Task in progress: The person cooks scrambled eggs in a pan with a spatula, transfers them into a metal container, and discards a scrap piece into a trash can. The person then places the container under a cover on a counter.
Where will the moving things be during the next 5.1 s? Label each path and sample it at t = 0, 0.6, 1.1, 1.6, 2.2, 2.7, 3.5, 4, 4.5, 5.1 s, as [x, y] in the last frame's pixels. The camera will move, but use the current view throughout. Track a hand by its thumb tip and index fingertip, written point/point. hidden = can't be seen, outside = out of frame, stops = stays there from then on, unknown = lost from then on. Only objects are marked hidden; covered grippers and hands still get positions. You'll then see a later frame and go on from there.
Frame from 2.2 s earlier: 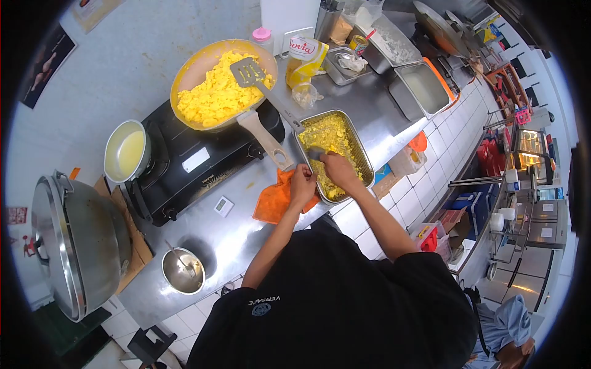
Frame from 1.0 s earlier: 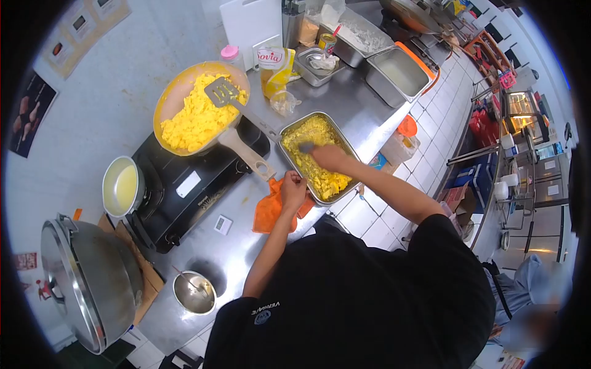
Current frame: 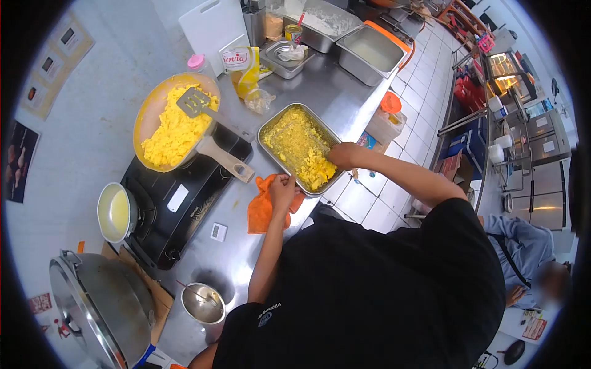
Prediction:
grey slotted spatula: [213, 115] [213, 115] [213, 115] [209, 97] [220, 112] [220, 116] [284, 193] [265, 210] [290, 190] [308, 182]
small dark measuring scoop: [329, 155] [319, 142] stops
rectangular steel food container: [301, 149] [305, 146] [320, 132] stops
orange cloth: [266, 205] [266, 205] [266, 205] [266, 205] [266, 205] [266, 205] [266, 205] [266, 205] [279, 192] [317, 173]
left hand: [293, 174]/[291, 177] [300, 173]/[299, 177] [324, 182]/[324, 178] [220, 169]/[237, 154] [225, 168]/[237, 154] [224, 168]/[237, 154] [203, 225]/[211, 220] [206, 232]/[213, 228] [289, 202]/[265, 191] [319, 180]/[308, 162]
right hand: [337, 158]/[337, 158] [331, 149]/[324, 148] [277, 111]/[278, 116] [245, 127]/[247, 116] [261, 146]/[265, 142] [259, 150]/[263, 151] [317, 214]/[322, 213] [298, 223]/[301, 221] [320, 214]/[319, 211] [330, 215]/[334, 216]

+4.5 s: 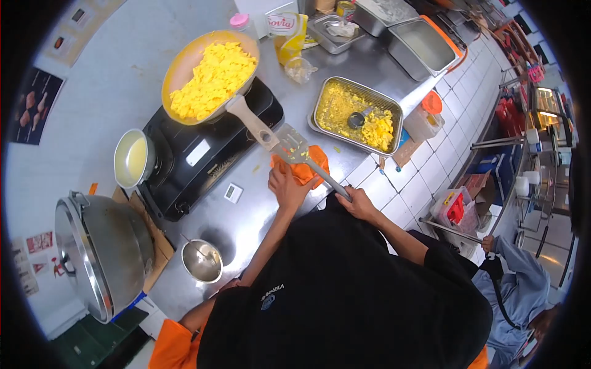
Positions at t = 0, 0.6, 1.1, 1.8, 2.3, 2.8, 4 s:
beige frying pan: [211, 77] [211, 77] [211, 77] [211, 77] [208, 74] [236, 93] [450, 124]
grey slotted spatula: [314, 166] [334, 162] [290, 167] [264, 180] stops
orange cloth: [303, 166] [345, 155] [271, 175] stops
batch of scrambled eggs: [212, 81] [212, 81] [212, 81] [212, 81] [211, 81] [239, 101] [443, 131]
left hand: [310, 177]/[289, 162] [345, 163]/[338, 142] [283, 181]/[255, 170] [280, 205]/[262, 195] [270, 207]/[262, 202] [263, 212]/[259, 209] [371, 98]/[373, 97]
right hand: [339, 197]/[339, 194] [349, 200]/[352, 202] [319, 194]/[322, 192] [295, 195]/[304, 192] [241, 119]/[235, 130] [285, 165]/[297, 168] [450, 205]/[448, 209]

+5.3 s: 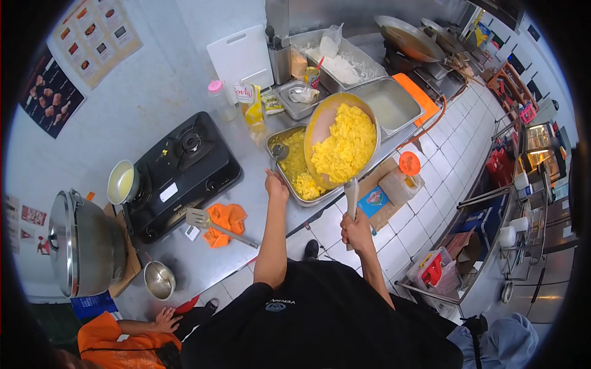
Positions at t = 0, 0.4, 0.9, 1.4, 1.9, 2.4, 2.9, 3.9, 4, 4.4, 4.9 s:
beige frying pan: [342, 140] [337, 142] [335, 141] [328, 143] [323, 141] [298, 143] [298, 141] [300, 141] [295, 137] [299, 128] [289, 127]
small dark measuring scoop: [279, 151] [275, 154] [269, 155] [263, 155] [262, 155] [256, 169] [256, 170] [261, 171] [260, 172] [246, 158] [258, 154]
batch of scrambled eggs: [344, 144] [339, 145] [336, 145] [325, 150] [311, 166] [293, 176] stops
left hand: [265, 169]/[277, 169] [260, 176]/[271, 176] [259, 176]/[269, 181] [255, 175]/[266, 180] [254, 176]/[264, 183] [250, 189]/[260, 194] [249, 189]/[261, 185] [249, 183]/[260, 183] [249, 184]/[259, 187] [244, 167]/[248, 173] [273, 151]/[275, 144]
right hand: [344, 216]/[345, 218] [341, 217]/[343, 219] [340, 215]/[342, 217] [338, 215]/[339, 215] [334, 219]/[338, 219] [322, 224]/[327, 218] [316, 224]/[320, 217] [305, 231]/[310, 224] [302, 227]/[306, 222] [304, 218]/[306, 216] [295, 217]/[299, 216]

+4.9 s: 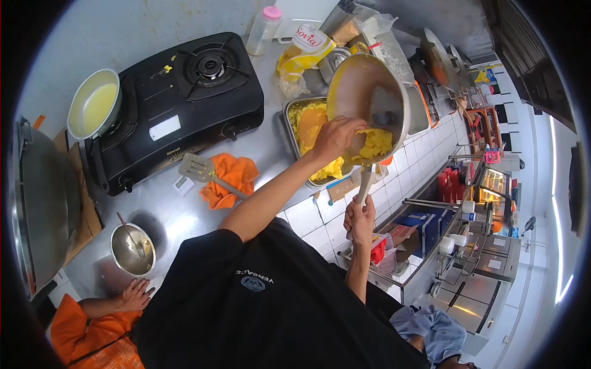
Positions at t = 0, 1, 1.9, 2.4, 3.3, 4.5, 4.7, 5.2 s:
beige frying pan: [368, 109] [382, 116] [394, 122] [385, 117] [408, 132] [217, 51] [220, 61] [220, 56]
small dark measuring scoop: [334, 124] [363, 129] [358, 123] [341, 119] [333, 132] [326, 145] [332, 159] [321, 146]
left hand: [356, 130]/[361, 125] [335, 133]/[339, 130] [329, 131]/[341, 124] [315, 131]/[327, 123] [311, 151]/[319, 142] [314, 173]/[313, 159] [326, 182]/[320, 167] [330, 177]/[318, 167]
right hand: [353, 201]/[355, 200] [357, 200]/[358, 199] [365, 208]/[367, 199] [359, 208]/[362, 204] [371, 213]/[371, 210] [273, 133]/[282, 141] [260, 133]/[275, 140] [270, 133]/[261, 141]

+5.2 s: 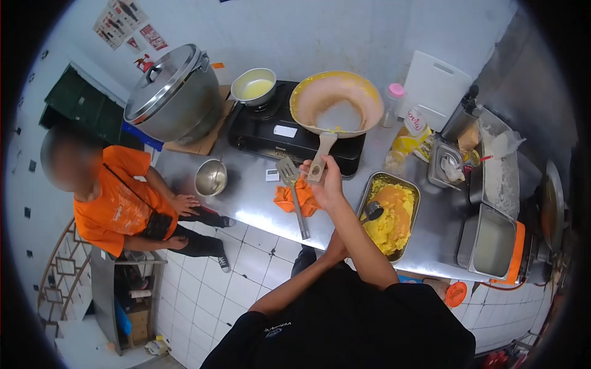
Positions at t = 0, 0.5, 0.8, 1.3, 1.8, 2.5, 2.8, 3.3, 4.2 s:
small dark measuring scoop: [373, 210] [370, 210] [416, 221] [411, 228] [407, 230] [404, 238] [391, 228] [401, 213] [379, 163]
left hand: [363, 240]/[360, 227] [362, 231]/[364, 232] [392, 247]/[391, 240] [365, 228]/[364, 224] [384, 224]/[386, 218] [388, 229]/[389, 223] [376, 228]/[376, 222] [365, 220]/[365, 214] [340, 201]/[339, 196]
right hand: [323, 157]/[316, 160] [371, 234]/[374, 231] [408, 237]/[403, 236] [411, 241]/[408, 246] [408, 246]/[407, 249] [406, 250]/[403, 254] [390, 243]/[389, 246] [407, 232]/[404, 233] [388, 174]/[389, 176]

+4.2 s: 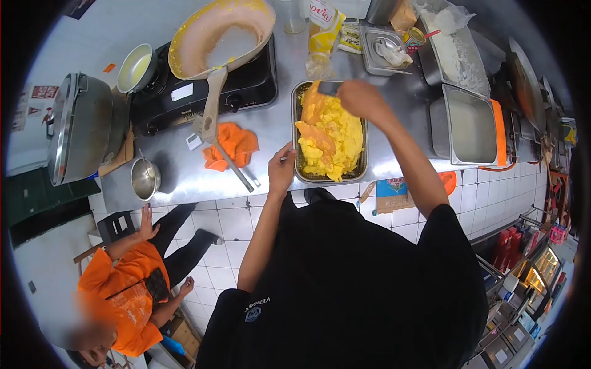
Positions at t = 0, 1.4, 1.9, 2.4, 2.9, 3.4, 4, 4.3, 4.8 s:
small dark measuring scoop: [328, 89] [316, 94] [321, 95] [321, 94] [319, 95] [317, 86] [319, 106] [317, 91] [304, 98]
right hand: [344, 99]/[347, 100] [325, 97]/[331, 97] [330, 98]/[336, 99] [324, 95]/[329, 94] [324, 94]/[331, 94] [326, 89]/[329, 90] [335, 110]/[336, 111] [328, 100]/[328, 100] [314, 112]/[314, 111]

